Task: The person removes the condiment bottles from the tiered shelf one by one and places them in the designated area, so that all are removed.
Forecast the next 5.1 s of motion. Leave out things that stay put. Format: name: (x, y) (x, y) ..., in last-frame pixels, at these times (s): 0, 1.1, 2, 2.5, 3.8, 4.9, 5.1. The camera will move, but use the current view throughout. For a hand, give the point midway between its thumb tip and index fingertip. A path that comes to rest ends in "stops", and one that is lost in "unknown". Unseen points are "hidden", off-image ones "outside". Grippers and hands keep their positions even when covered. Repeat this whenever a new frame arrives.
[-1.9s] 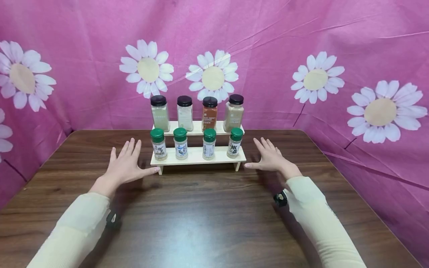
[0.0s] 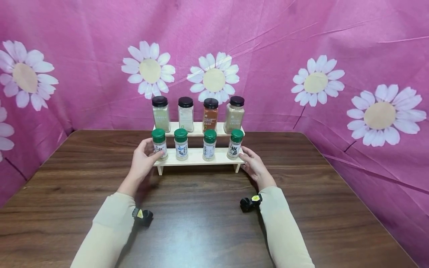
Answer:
green-capped spice bottle with dark-lettered label: (160, 145) (144, 144) (118, 142) (108, 134) (106, 134) (110, 134) (111, 134)
left hand: (161, 146) (146, 145) (119, 141) (109, 134) stops

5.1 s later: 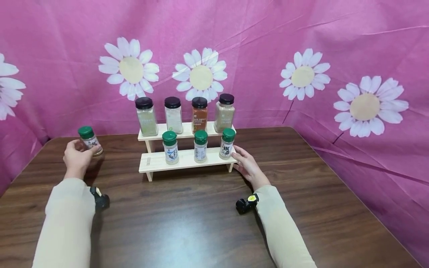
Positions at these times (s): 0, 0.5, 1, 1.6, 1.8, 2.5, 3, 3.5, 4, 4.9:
green-capped spice bottle with blue and white label: (171, 147) (171, 147) (171, 147) (171, 147) (171, 147) (171, 147) (171, 148) (161, 148) (143, 151) (115, 148)
left hand: (89, 142) (89, 140) (110, 142) (147, 150) (157, 149) (175, 148) (175, 147) (164, 147) (144, 150) (115, 146)

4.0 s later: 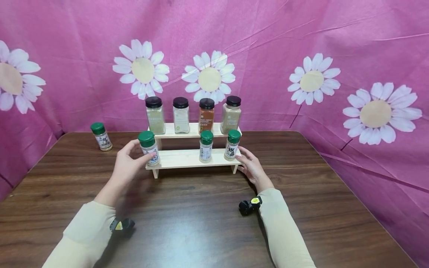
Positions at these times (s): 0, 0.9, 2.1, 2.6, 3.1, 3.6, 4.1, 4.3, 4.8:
green-capped spice bottle with blue and white label: (150, 149) (124, 145) (134, 135) stops
left hand: (152, 148) (125, 143) (135, 133) (136, 132) (137, 132) (137, 133) (133, 134) stops

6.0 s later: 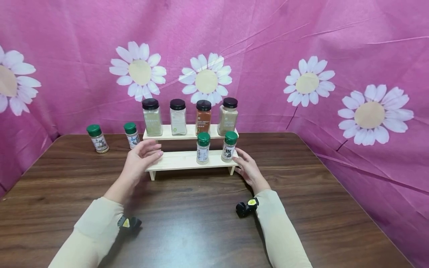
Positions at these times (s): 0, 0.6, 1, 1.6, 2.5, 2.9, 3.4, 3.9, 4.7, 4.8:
green-capped spice bottle with pale fine-print label: (203, 148) (203, 148) (203, 148) (203, 148) (193, 150) (179, 152) (156, 151) (133, 154) (96, 150) (93, 149)
left hand: (159, 148) (188, 147) (203, 146) (207, 147) (196, 149) (182, 151) (156, 150) (132, 154) (95, 148) (93, 147)

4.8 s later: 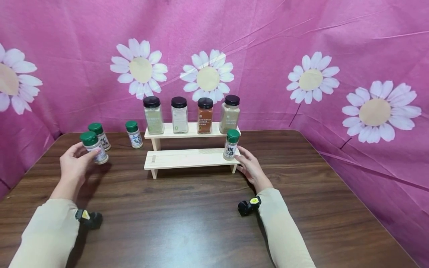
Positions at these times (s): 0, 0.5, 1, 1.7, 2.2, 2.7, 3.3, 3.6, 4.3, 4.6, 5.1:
green-capped spice bottle with pale fine-print label: (95, 148) (87, 149) (85, 151) stops
left hand: (95, 146) (86, 146) (86, 148) (85, 147) (77, 149) (65, 150) (70, 138) (88, 137) (144, 141) (163, 145) (191, 144)

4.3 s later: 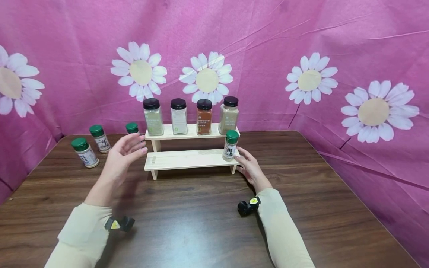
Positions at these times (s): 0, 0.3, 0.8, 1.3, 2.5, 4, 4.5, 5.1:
green-capped spice bottle with bold black characters: (231, 146) (231, 146) (231, 146) (231, 146) (231, 146) (185, 146) (153, 150) (123, 150)
left hand: (144, 142) (162, 146) (190, 145) (209, 146) (236, 144) (188, 145) (155, 148) (125, 150)

